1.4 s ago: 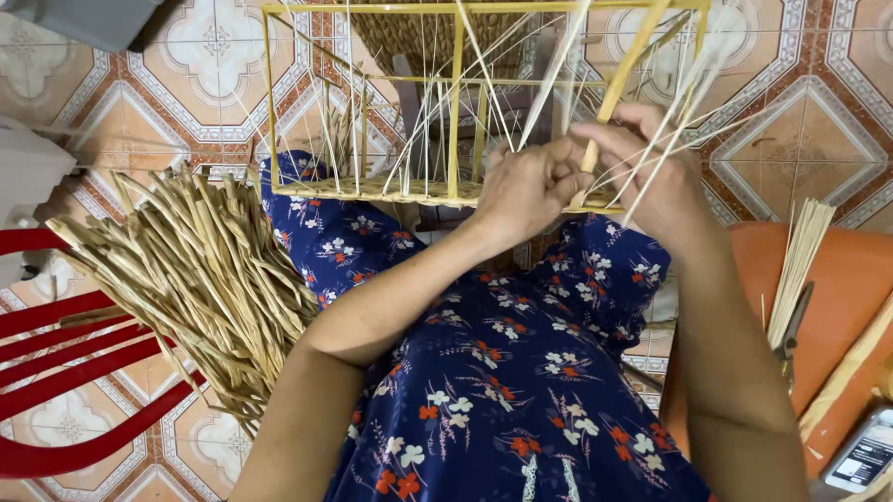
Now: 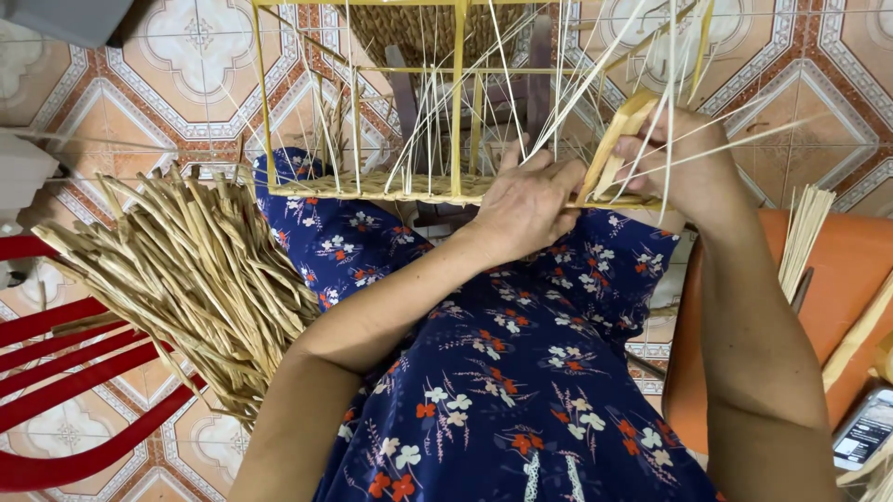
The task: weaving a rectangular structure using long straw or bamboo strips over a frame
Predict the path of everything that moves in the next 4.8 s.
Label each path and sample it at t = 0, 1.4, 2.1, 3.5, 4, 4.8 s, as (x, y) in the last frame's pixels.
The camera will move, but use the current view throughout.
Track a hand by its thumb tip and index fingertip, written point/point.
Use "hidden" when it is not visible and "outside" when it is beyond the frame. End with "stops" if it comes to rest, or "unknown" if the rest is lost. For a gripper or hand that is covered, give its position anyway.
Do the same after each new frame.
flat tan straw strip: (622, 123) (591, 145) (630, 321) (642, 73) (651, 132) (694, 92)
left hand: (568, 221)/(574, 186) (588, 189)/(567, 190) (589, 189)/(565, 193) (595, 183)/(589, 183) (598, 205)/(596, 196) (589, 217)/(584, 182)
right hand: (619, 146)/(623, 144) (618, 236)/(599, 243) (686, 300)/(660, 293) (630, 204)/(604, 205) (628, 156)/(636, 168) (645, 105)/(653, 97)

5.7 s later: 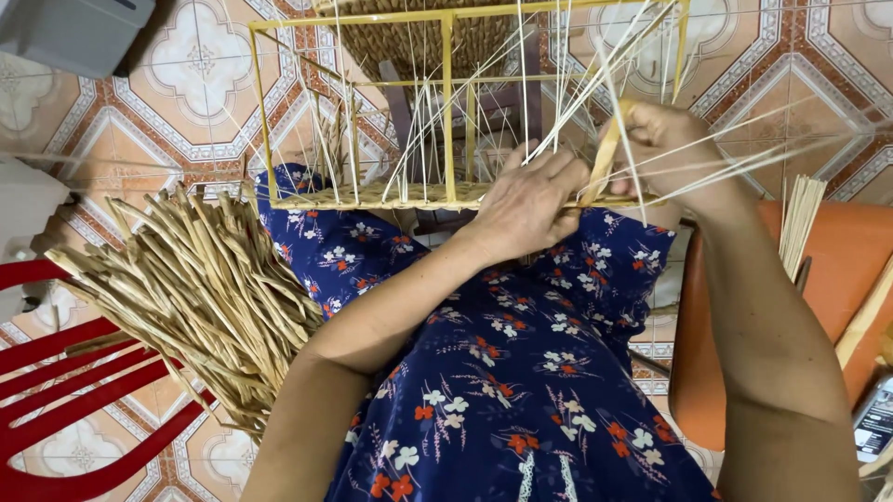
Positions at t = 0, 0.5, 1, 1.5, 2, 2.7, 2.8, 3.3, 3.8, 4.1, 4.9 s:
flat tan straw strip: (614, 134) (602, 152) (597, 160) (592, 201) (578, 236) (631, 118) (638, 98) (653, 116) (648, 164) (645, 160) (635, 154)
left hand: (564, 215)/(576, 186) (585, 200)/(583, 195) (580, 191)/(573, 196) (591, 191)/(565, 194) (592, 191)/(568, 185) (593, 205)/(589, 188) (598, 204)/(592, 196) (587, 189)/(588, 151) (596, 213)/(589, 169) (597, 223)/(589, 204) (593, 218)/(587, 200)
right hand: (609, 141)/(604, 143) (662, 220)/(639, 216) (589, 221)/(573, 223) (684, 332)/(667, 339) (581, 269)/(574, 285) (667, 240)/(641, 227) (676, 201)/(668, 178) (637, 129)/(632, 114) (650, 150)/(642, 135) (650, 165)/(637, 160) (642, 156)/(632, 161)

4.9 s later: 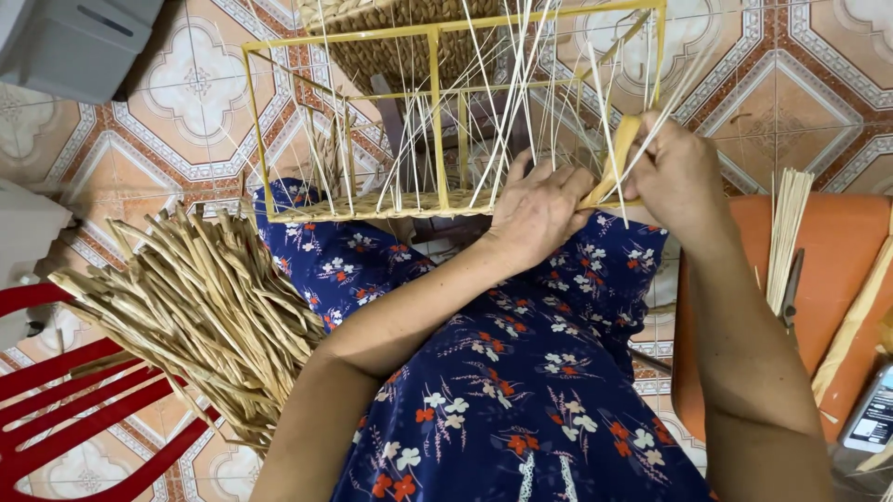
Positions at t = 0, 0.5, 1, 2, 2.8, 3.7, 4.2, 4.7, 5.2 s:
flat tan straw strip: (622, 145) (627, 143) (626, 141) (628, 157) (601, 175) (607, 269) (605, 281) (636, 211) (636, 180)
left hand: (585, 210)/(577, 193) (583, 210)/(577, 196) (580, 213)/(581, 190) (586, 215)/(586, 196) (581, 200)/(576, 203) (599, 204)/(574, 206) (585, 205)/(588, 204) (598, 215)/(580, 208) (601, 213)/(582, 216)
right hand: (630, 147)/(620, 152) (632, 144)/(629, 146) (632, 134)/(635, 122) (630, 168)/(620, 160) (673, 201)/(660, 203) (662, 253)/(637, 247) (599, 265)/(593, 275) (622, 194)/(627, 163) (635, 194)/(623, 185)

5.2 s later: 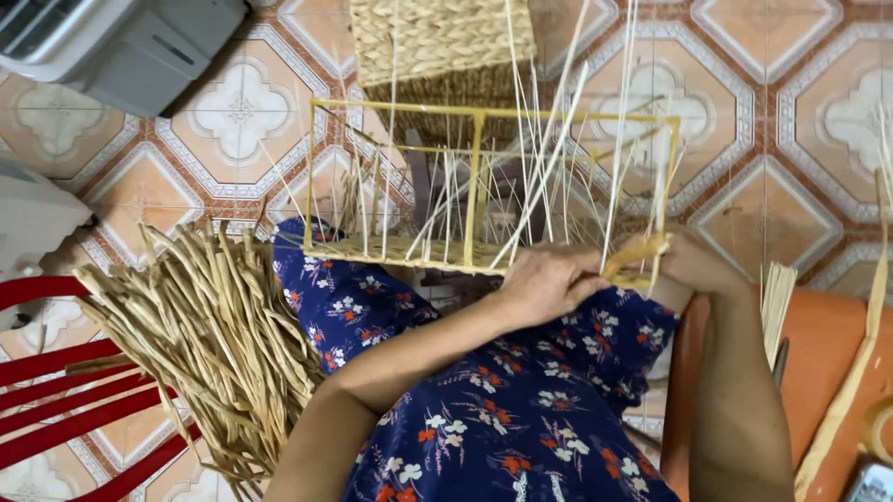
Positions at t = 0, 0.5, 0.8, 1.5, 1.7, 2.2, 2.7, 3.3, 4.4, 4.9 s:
yellow rectangular basket frame with white spokes: (487, 192) (488, 191) (488, 194) (469, 192) (467, 194) (472, 192) (472, 190) (468, 191) stops
flat tan straw strip: (636, 251) (638, 204) (630, 189) (629, 201) (618, 227) (620, 241) (614, 250) (601, 269) (648, 262) (627, 199)
left hand: (607, 280)/(589, 281) (610, 272)/(590, 268) (607, 264)/(595, 258) (591, 284)/(590, 243) (595, 290)/(590, 266) (594, 291)/(591, 243) (605, 275)/(595, 265) (609, 266)/(587, 255) (608, 283)/(606, 272) (603, 264)/(603, 257)
right hand: (636, 263)/(624, 254) (612, 202)/(602, 199) (617, 202)/(618, 195) (636, 181)/(629, 171) (630, 201)/(623, 194) (623, 243)/(615, 230) (617, 258)/(609, 228) (613, 307)/(602, 313) (648, 281)/(630, 271) (629, 242)/(613, 224)

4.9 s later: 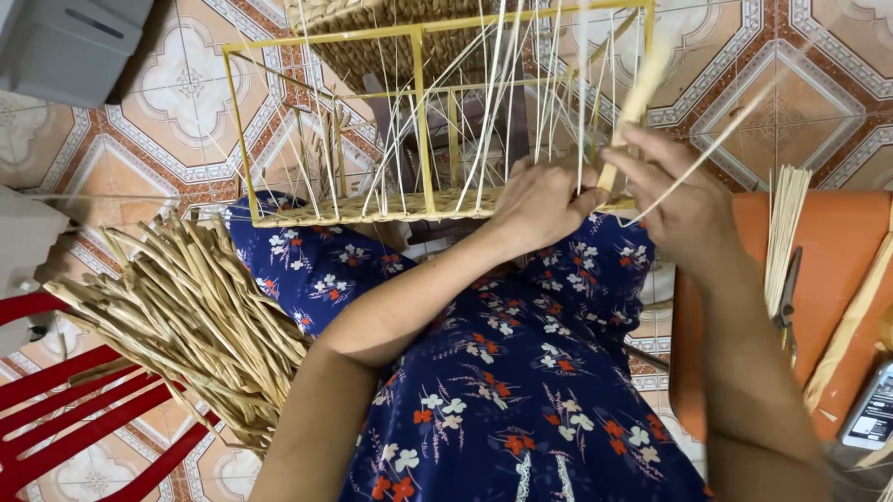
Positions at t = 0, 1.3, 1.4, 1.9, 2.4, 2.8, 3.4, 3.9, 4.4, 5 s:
flat tan straw strip: (631, 117) (615, 213) (624, 196) (643, 178) (631, 175) (621, 176) (645, 272) (643, 265) (630, 240) (620, 226)
left hand: (602, 197)/(602, 189) (609, 208)/(597, 205) (614, 205)/(621, 204) (605, 224)/(601, 202) (603, 218)/(596, 181) (604, 206)/(601, 196) (602, 204)/(587, 195) (595, 218)/(599, 211) (593, 225)/(591, 195) (610, 224)/(612, 211)
right hand: (632, 170)/(614, 150) (628, 205)/(637, 207) (642, 201)/(644, 198) (651, 161)/(639, 151) (627, 180)/(614, 172) (672, 172)/(661, 150) (684, 317)/(660, 316) (709, 212)/(648, 233) (636, 235)/(619, 240) (633, 221)/(637, 201)

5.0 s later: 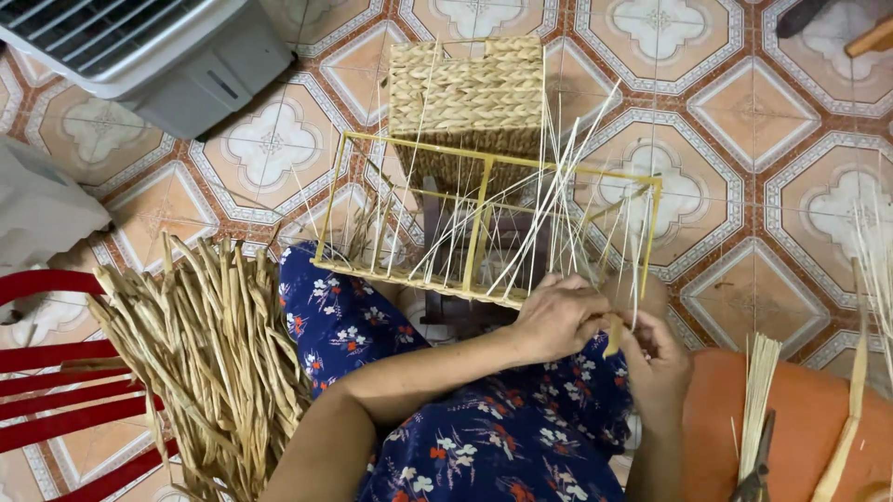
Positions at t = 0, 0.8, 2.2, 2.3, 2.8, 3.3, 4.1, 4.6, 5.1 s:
yellow rectangular basket frame with white spokes: (488, 226) (466, 249) (475, 239) stops
flat tan straw strip: (613, 332) (627, 288) (611, 317) (609, 311) (611, 310) (610, 371) (619, 378) (623, 284) (620, 320)
left hand: (604, 328)/(606, 318) (581, 338)/(594, 322) (591, 338)/(594, 314) (593, 330)/(598, 309) (596, 320)/(593, 313) (600, 322)/(598, 295) (607, 324)/(614, 323) (605, 325)/(602, 314) (597, 339)/(590, 321)
right hand: (623, 330)/(626, 313) (626, 298)/(619, 282) (614, 321)/(609, 302) (619, 331)/(610, 297) (609, 338)/(603, 337) (628, 401)/(623, 406) (615, 370)/(606, 386) (635, 301)/(618, 284) (639, 317)/(630, 302)

